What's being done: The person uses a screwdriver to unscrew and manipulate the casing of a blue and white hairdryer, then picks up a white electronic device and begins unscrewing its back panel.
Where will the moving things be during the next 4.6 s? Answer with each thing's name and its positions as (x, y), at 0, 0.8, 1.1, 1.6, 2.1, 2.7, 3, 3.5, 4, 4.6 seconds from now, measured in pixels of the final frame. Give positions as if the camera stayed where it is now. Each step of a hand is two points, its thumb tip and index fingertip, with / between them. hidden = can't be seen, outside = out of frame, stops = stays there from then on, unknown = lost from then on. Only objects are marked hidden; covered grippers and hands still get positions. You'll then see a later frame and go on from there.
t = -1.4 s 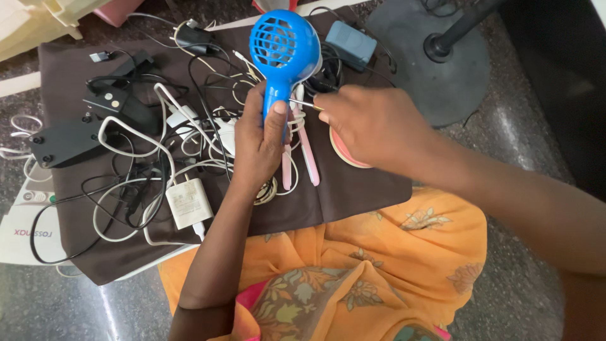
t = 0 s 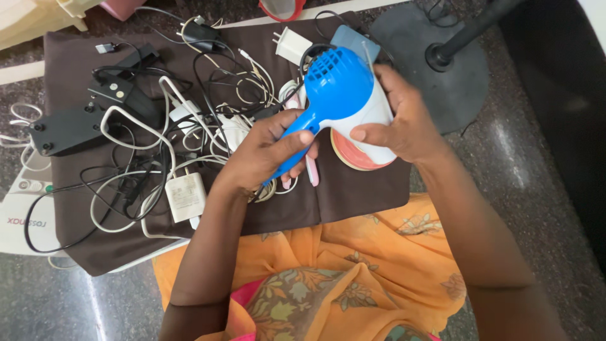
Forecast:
blue and white hair dryer: (343, 106) (335, 91) (346, 89) (355, 93) (354, 95) (358, 97) (360, 98) (370, 88) (366, 88) (367, 97)
screwdriver with amber handle: (369, 61) (380, 62) (384, 39) (399, 42) (398, 45) (401, 46) (406, 48) (417, 51) (412, 56) (413, 61)
left hand: (307, 135)/(317, 130) (292, 108)/(299, 87) (298, 122)/(302, 105) (306, 132)/(306, 108) (305, 134)/(307, 111) (306, 138)/(308, 111) (309, 135)/(312, 109) (307, 123)/(285, 91) (304, 120)/(280, 90) (309, 130)/(290, 87)
right hand: (354, 133)/(353, 72) (335, 109)/(351, 74) (352, 109)/(362, 53) (365, 118)/(377, 51) (365, 121)/(378, 62) (369, 125)/(381, 63) (370, 127)/(384, 61) (376, 109)/(393, 58) (369, 109)/(387, 64) (369, 121)/(388, 69)

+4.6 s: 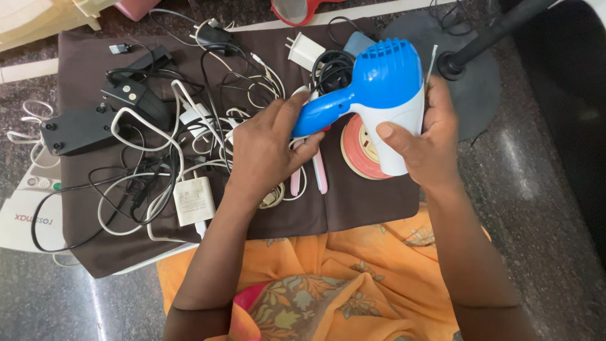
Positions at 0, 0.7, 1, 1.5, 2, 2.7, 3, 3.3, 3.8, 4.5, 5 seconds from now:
blue and white hair dryer: (381, 104) (382, 112) (377, 108) (364, 98) (365, 99) (362, 102) (366, 98) (354, 105) (349, 105) (345, 111) (344, 108)
screwdriver with amber handle: (430, 70) (430, 78) (428, 79) (413, 72) (413, 71) (409, 72) (410, 56) (401, 58) (386, 62) (379, 60) (378, 59)
left hand: (320, 134)/(304, 91) (323, 137)/(315, 97) (328, 134)/(308, 93) (317, 120)/(330, 110) (320, 124)/(332, 107) (321, 121)/(336, 108) (326, 124)/(339, 128) (309, 115)/(337, 130) (294, 113)/(330, 135) (287, 114)/(322, 144) (286, 109)/(322, 138)
right hand: (382, 128)/(403, 76) (382, 135)/(402, 90) (377, 135)/(396, 89) (368, 126)/(383, 84) (371, 122)/(381, 85) (366, 122)/(379, 84) (383, 111)/(381, 76) (372, 121)/(366, 88) (369, 119)/(362, 87) (366, 128)/(358, 83) (371, 126)/(356, 82)

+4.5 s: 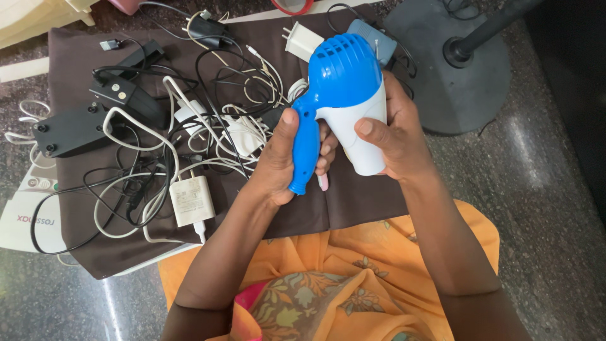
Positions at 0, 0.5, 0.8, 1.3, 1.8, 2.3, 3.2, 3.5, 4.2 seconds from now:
blue and white hair dryer: (341, 106) (340, 103) (338, 102) (320, 85) (335, 93) (334, 87) (321, 100) (317, 87) (315, 79)
screwdriver with amber handle: (377, 51) (375, 50) (374, 49) (363, 155) (361, 143) (359, 142) (382, 128) (384, 110) (374, 107)
left hand: (279, 112)/(318, 141) (278, 106)/(317, 135) (273, 101)/(321, 121) (255, 98)/(304, 105) (275, 118)/(314, 112) (310, 133)/(313, 115) (241, 112)/(303, 118) (251, 98)/(299, 107) (259, 100)/(296, 103)
right hand: (362, 124)/(355, 75) (368, 123)/(354, 75) (383, 111)/(359, 74) (357, 170)/(363, 127) (360, 152)/(366, 132) (375, 158)/(367, 138) (365, 153)/(371, 102) (350, 133)/(361, 94) (339, 129)/(354, 95)

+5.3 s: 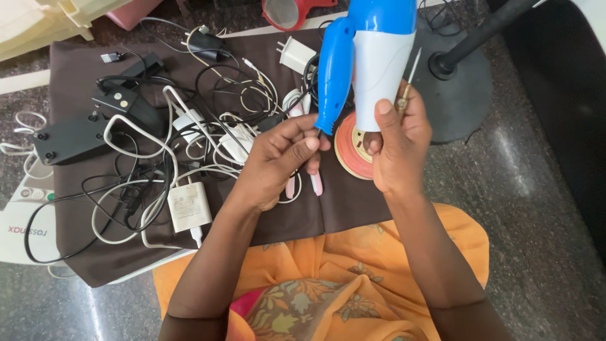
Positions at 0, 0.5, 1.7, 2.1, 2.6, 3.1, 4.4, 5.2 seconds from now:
blue and white hair dryer: (374, 49) (369, 59) (297, 89) (244, 90) (250, 96) (254, 96) (261, 103) (254, 101)
screwdriver with amber handle: (405, 93) (394, 103) hidden (353, 122) (368, 115) (374, 96) (370, 124) (334, 139)
left hand: (313, 140)/(325, 121) (313, 138)/(317, 127) (302, 165)/(269, 82) (223, 110)/(268, 92) (228, 113)/(278, 89) (233, 115)/(278, 92) (204, 113)/(278, 98) (198, 107)/(268, 91)
right hand: (384, 101)/(384, 84) (370, 117)/(379, 93) (296, 156)/(340, 100) (349, 141)/(348, 116) (343, 136)/(362, 97) (353, 111)/(370, 88) (353, 136)/(358, 116) (318, 152)/(322, 140)

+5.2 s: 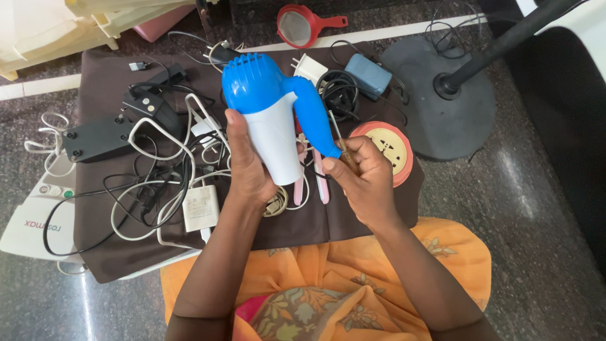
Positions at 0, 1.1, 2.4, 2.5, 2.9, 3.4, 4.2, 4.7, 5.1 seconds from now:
blue and white hair dryer: (272, 112) (260, 106) (269, 110) (268, 113) (289, 147) (315, 178) (300, 138) stops
screwdriver with amber handle: (344, 150) (331, 157) (352, 148) (358, 143) (416, 99) (394, 72) (347, 155) (350, 154) (365, 140)
left hand: (223, 115)/(284, 104) (224, 109)/(268, 92) (241, 136)/(293, 114) (236, 140)/(289, 110) (204, 142)/(311, 121) (311, 156)/(325, 121) (274, 130)/(274, 95) (269, 125)/(293, 107) (288, 134)/(302, 114)
right hand: (328, 161)/(333, 151) (335, 171)/(330, 151) (337, 169)/(337, 139) (339, 164)/(342, 136) (400, 116)/(393, 100) (377, 92)/(379, 66) (321, 176)/(330, 134) (324, 180)/(332, 132) (358, 152)/(351, 135)

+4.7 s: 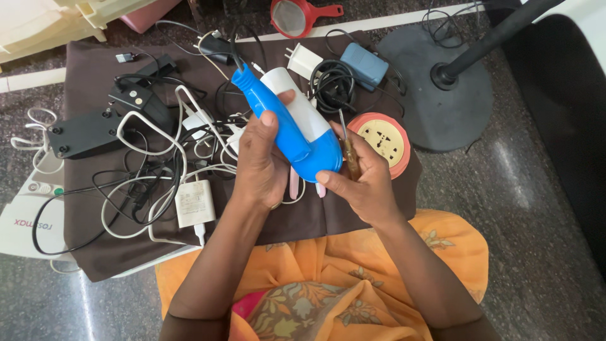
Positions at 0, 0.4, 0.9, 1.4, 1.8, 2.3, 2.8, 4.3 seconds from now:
blue and white hair dryer: (298, 131) (296, 127) (295, 123) (280, 120) (286, 122) (309, 134) (330, 149) (292, 170)
screwdriver with amber handle: (348, 148) (363, 133) (374, 156) (360, 173) (366, 176) (377, 129) (377, 145) (364, 187)
left hand: (264, 117)/(290, 99) (284, 127)/(299, 106) (303, 133)/(306, 110) (208, 102)/(266, 86) (217, 101)/(270, 93) (255, 118)/(307, 113) (295, 118)/(309, 99) (229, 101)/(270, 98)
right hand: (321, 174)/(330, 125) (356, 145)/(349, 127) (377, 172)/(376, 148) (368, 190)/(364, 167) (372, 189)/(372, 166) (377, 139)/(376, 133) (362, 155)/(371, 141) (335, 213)/(346, 165)

